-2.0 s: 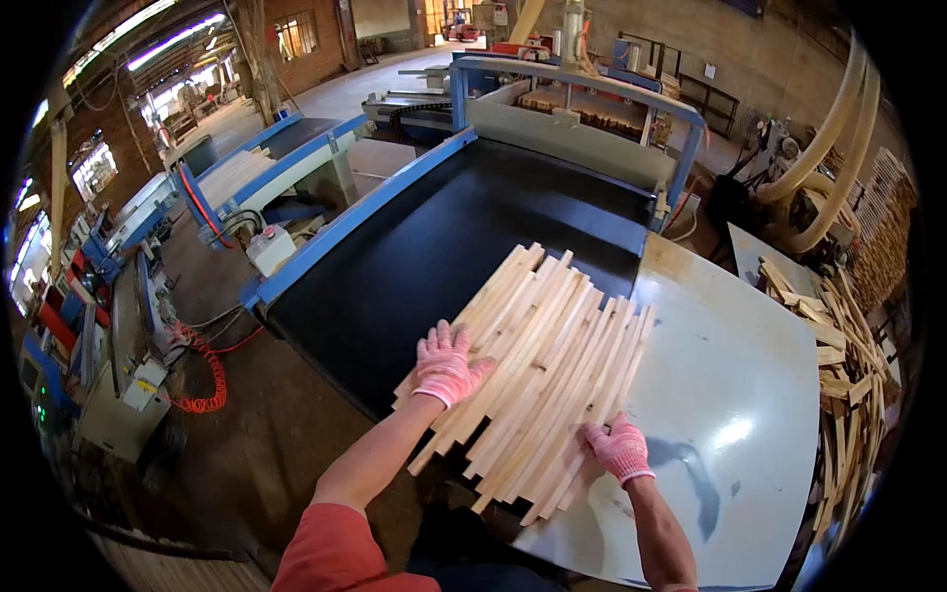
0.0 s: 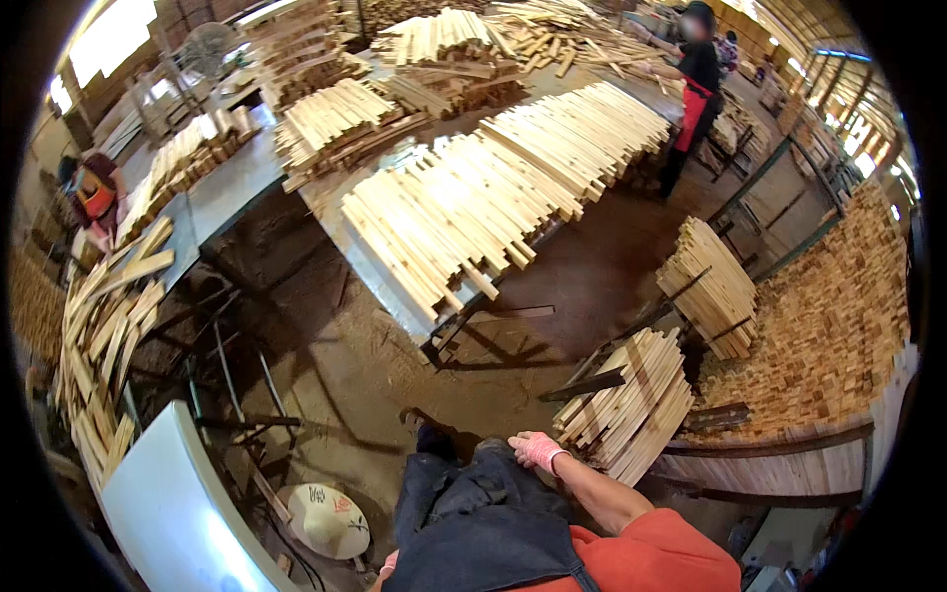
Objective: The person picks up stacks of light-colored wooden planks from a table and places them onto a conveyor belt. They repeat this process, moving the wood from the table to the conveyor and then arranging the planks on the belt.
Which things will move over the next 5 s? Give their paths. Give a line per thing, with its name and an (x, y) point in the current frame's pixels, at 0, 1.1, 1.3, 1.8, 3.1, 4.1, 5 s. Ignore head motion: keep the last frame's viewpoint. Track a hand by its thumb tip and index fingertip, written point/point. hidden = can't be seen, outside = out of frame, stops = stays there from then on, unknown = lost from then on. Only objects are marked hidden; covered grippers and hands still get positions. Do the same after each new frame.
bundle of light wooden planks: (436, 222) (431, 214) (420, 218) (413, 220) (304, 284) outside hidden
left hand: (406, 552)/(405, 547) (373, 282)/(358, 304) (360, 285)/(369, 294) (373, 282)/(366, 289) (314, 357)/(305, 358) outside unknown
right hand: (509, 437)/(511, 442) (533, 233)/(549, 231) (514, 253)/(523, 248) (484, 225)/(493, 216) (395, 233)/(386, 221) (235, 555)/(223, 539) outside

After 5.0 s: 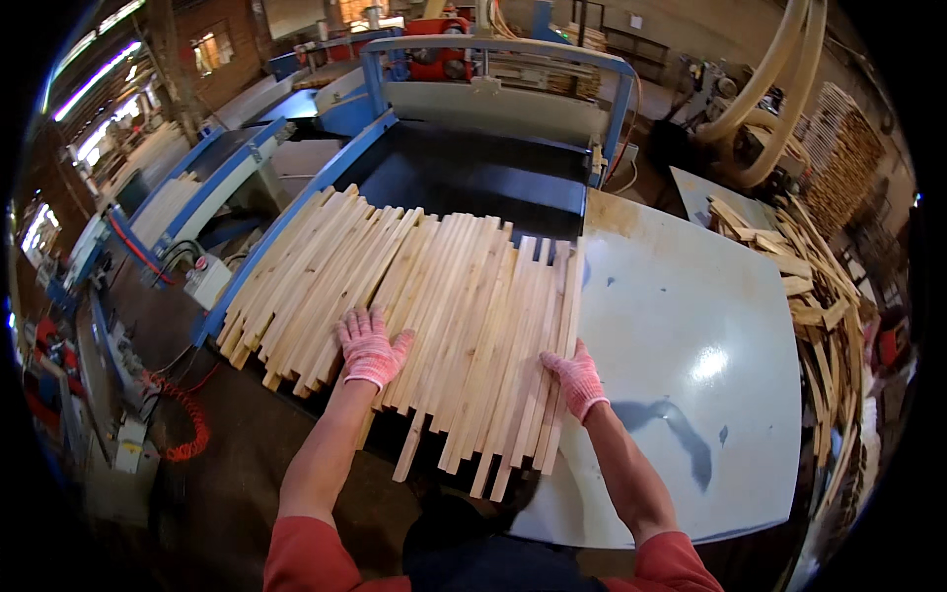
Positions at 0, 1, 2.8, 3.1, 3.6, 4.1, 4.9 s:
bundle of light wooden planks: (476, 337) (463, 336) (521, 187) (521, 187) (521, 187) (521, 187) hidden
single wooden plank: (562, 355) (566, 362) (620, 386) (616, 378) (597, 391) (583, 372) hidden
left hand: (410, 334)/(374, 303) (398, 329)/(366, 299) (282, 444)/(277, 448) (355, 495)/(350, 494) (425, 459)/(420, 458) (516, 508)/(508, 503) (589, 587)/(582, 580)
right hand: (546, 357)/(563, 341) (568, 351)/(571, 371) (591, 378)/(610, 380) (599, 381)/(617, 383) (605, 442)/(633, 435) outside outside

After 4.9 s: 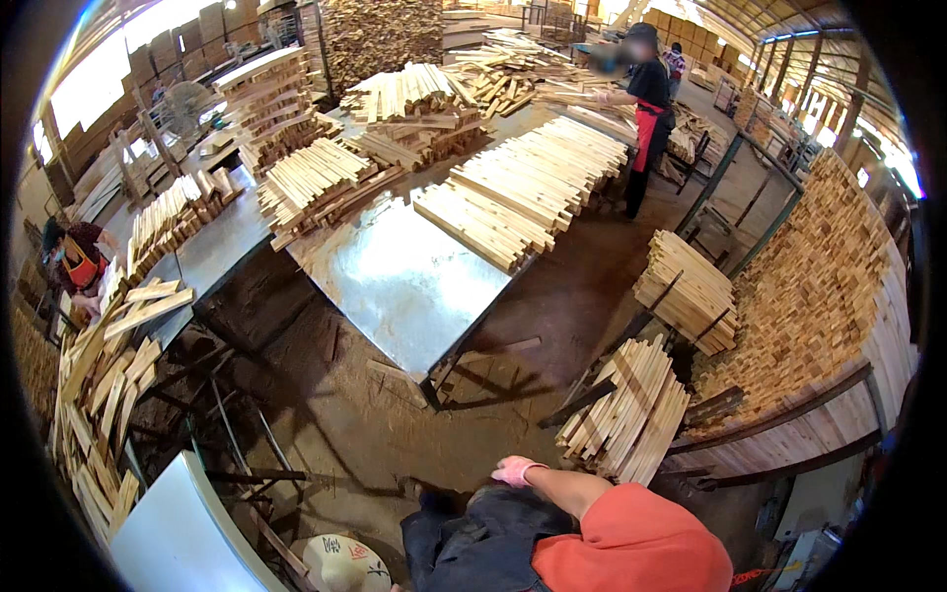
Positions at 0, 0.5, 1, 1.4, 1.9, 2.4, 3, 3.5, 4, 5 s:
layered stack of light wooden planks: (488, 218) (488, 218) (488, 218) (493, 210) (491, 212) (477, 214) (483, 225) (461, 235) (457, 243) (446, 348)
left hand: (395, 536)/(399, 543) (356, 480)/(361, 488) (424, 296)/(425, 302) (513, 218)/(496, 226) (528, 210)/(501, 222) (486, 229)/(455, 233) (474, 244)/(458, 258) (425, 251)/(416, 265) (427, 259)/(415, 269) (394, 375)/(397, 375)
right hand: (494, 476)/(499, 472) (506, 421)/(512, 427) (529, 278)/(536, 278) (545, 187)/(556, 180) (538, 176)/(552, 182) (510, 199)/(522, 200) (558, 231)/(569, 232) (530, 248)/(532, 252) (506, 225)/(506, 224) (499, 322)/(490, 338)

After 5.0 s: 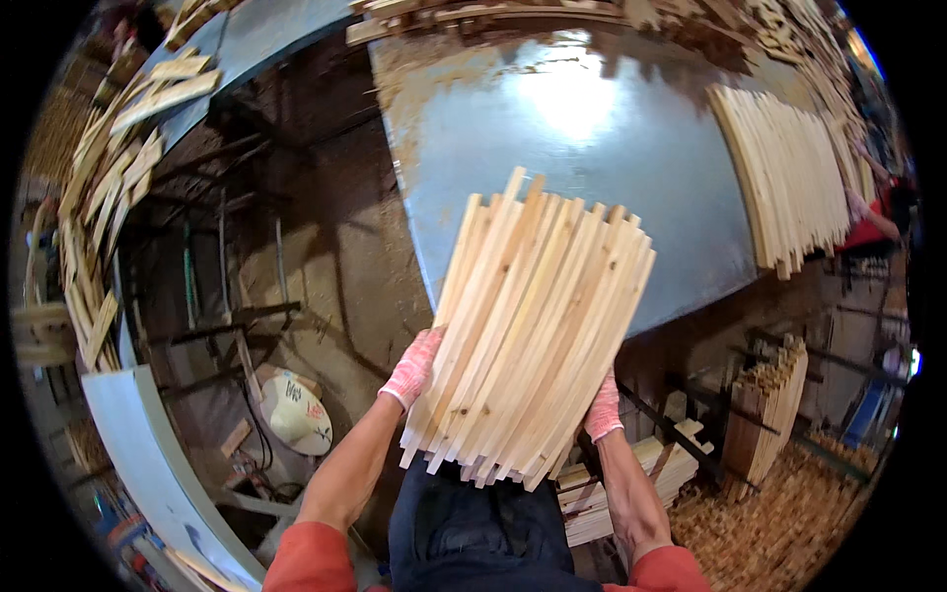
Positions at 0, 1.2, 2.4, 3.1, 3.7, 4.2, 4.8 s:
single wooden plank: hidden outside (190, 581) hidden hidden hidden hidden
layered stack of light wooden planks: (527, 334) (173, 457) (171, 538) (189, 550) (173, 555) (185, 560) (186, 562)
left hand: (438, 336)/(443, 324) (191, 500)/(206, 476) (212, 571)/(216, 579) (249, 578)/(253, 578) (213, 574)/(229, 580) (201, 572)/(218, 576) (200, 571)/(217, 575)
right hand: (611, 358)/(586, 351) (195, 363)/(209, 367) (149, 473)/(161, 464) (165, 506)/(175, 493) (164, 493)/(159, 481) (164, 479)/(157, 471) (161, 489)/(152, 479)

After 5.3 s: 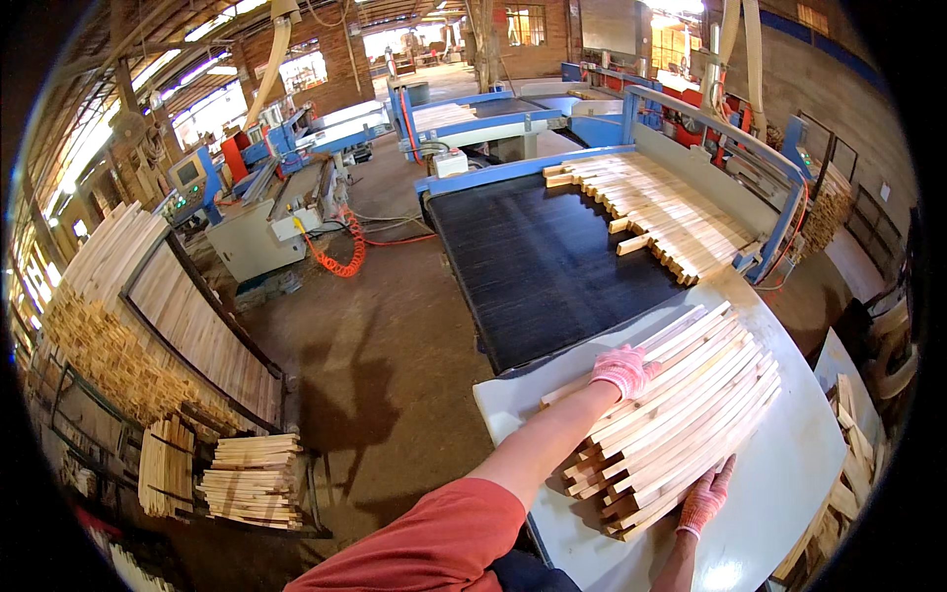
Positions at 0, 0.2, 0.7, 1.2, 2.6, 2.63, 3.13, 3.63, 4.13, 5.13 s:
layered stack of light wooden planks: (675, 414) (674, 415) (675, 415) (672, 415) (712, 543) (712, 543) (712, 543) hidden hidden hidden
left hand: (659, 363)/(638, 350) (658, 363)/(637, 351) (657, 362)/(637, 348) (655, 364)/(634, 349) (680, 504)/(696, 504) (671, 523)/(686, 526) outside unknown
right hand: (716, 465)/(738, 453) (717, 464)/(733, 453) (715, 468)/(738, 453) (714, 466)/(736, 452) outside outside outside outside outside unknown

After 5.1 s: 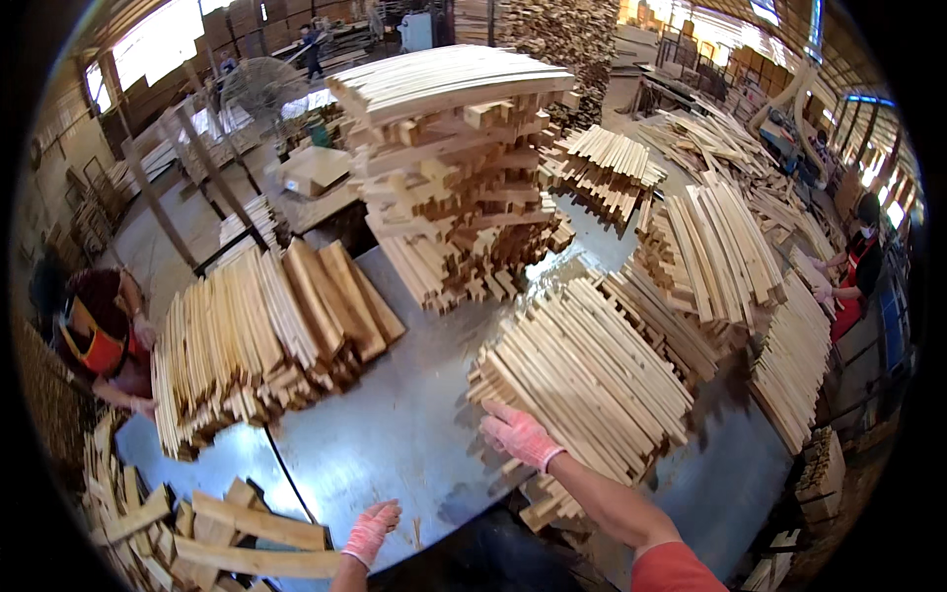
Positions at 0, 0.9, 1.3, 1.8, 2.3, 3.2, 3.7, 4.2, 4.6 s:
wide layer of light wooden planks: (451, 77) (451, 77) (451, 77) (451, 82) (470, 85) (460, 102) (474, 104) (472, 93) (430, 87)
left hand: (392, 508)/(395, 502) (302, 176)/(305, 179) (335, 80)/(322, 77) (370, 64)/(352, 58) (380, 64)/(363, 71) (340, 112)/(334, 123) (360, 106)/(365, 111) (349, 109)/(353, 104) (306, 137)/(293, 115)
right hand: (487, 425)/(483, 410) (484, 119)/(504, 96) (476, 115)/(491, 89) (475, 122)/(489, 94) (475, 116)/(490, 91) (564, 115)/(570, 117) (536, 103)/(552, 116) (538, 112)/(553, 116) (537, 120)/(548, 110)

